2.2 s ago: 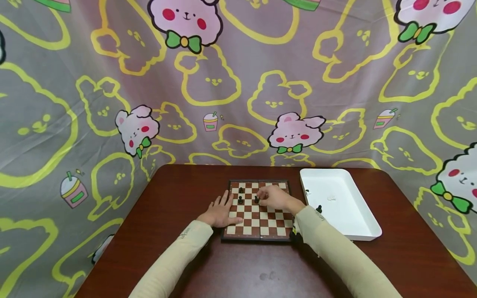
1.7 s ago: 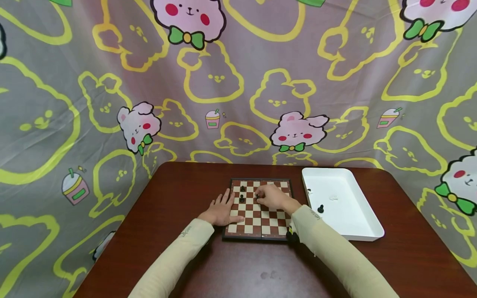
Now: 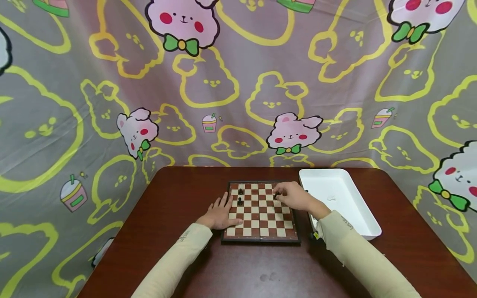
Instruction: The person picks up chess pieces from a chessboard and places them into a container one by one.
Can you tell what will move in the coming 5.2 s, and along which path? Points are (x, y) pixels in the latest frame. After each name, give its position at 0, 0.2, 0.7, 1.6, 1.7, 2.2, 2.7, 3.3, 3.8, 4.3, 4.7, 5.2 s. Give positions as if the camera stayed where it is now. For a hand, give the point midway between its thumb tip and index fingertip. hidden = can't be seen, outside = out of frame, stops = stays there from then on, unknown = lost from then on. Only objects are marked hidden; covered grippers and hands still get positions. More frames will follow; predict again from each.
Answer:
black chess pawn: (276, 195) (284, 192) (307, 189) (330, 193) (313, 198) stops
right hand: (274, 196) (283, 192) (308, 186) (332, 189) (332, 189) (327, 189) (313, 187) (293, 188) (288, 190) (285, 191) (284, 189) (274, 188)

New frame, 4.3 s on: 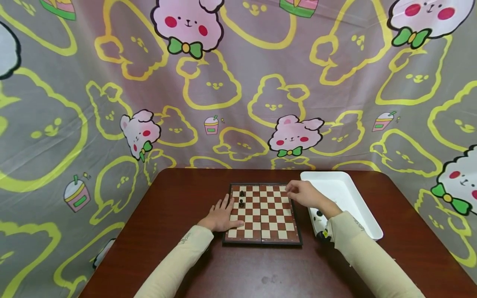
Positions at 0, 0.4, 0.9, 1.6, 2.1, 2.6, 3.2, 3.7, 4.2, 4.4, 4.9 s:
black chess pawn: (241, 204) (241, 204) (241, 204) (241, 204) (241, 202) (241, 202) (256, 197) (283, 191) (309, 190) (315, 190) (315, 202)
right hand: (287, 193) (285, 191) (276, 190) (247, 199) (237, 202) (238, 203) (252, 200) (282, 194) (309, 191) (315, 192) (325, 194)

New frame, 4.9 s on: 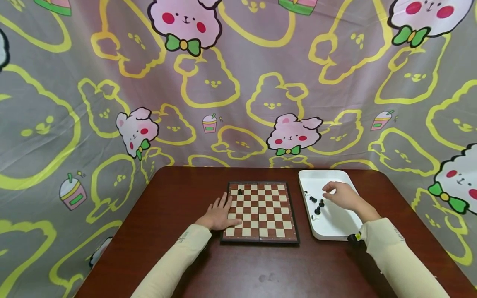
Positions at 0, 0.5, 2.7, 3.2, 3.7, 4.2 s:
right hand: (323, 193) (315, 192) (279, 194) (259, 195) (243, 190) (239, 191)

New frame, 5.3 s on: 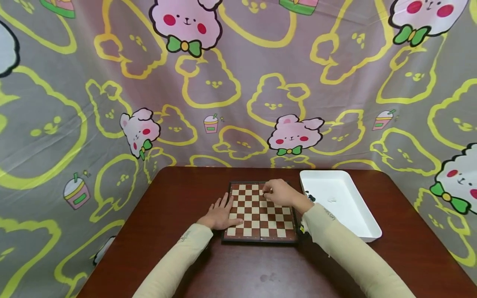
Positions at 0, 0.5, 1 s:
wide black chess piece: (265, 193) (301, 192) hidden
right hand: (262, 195) (297, 193) unknown

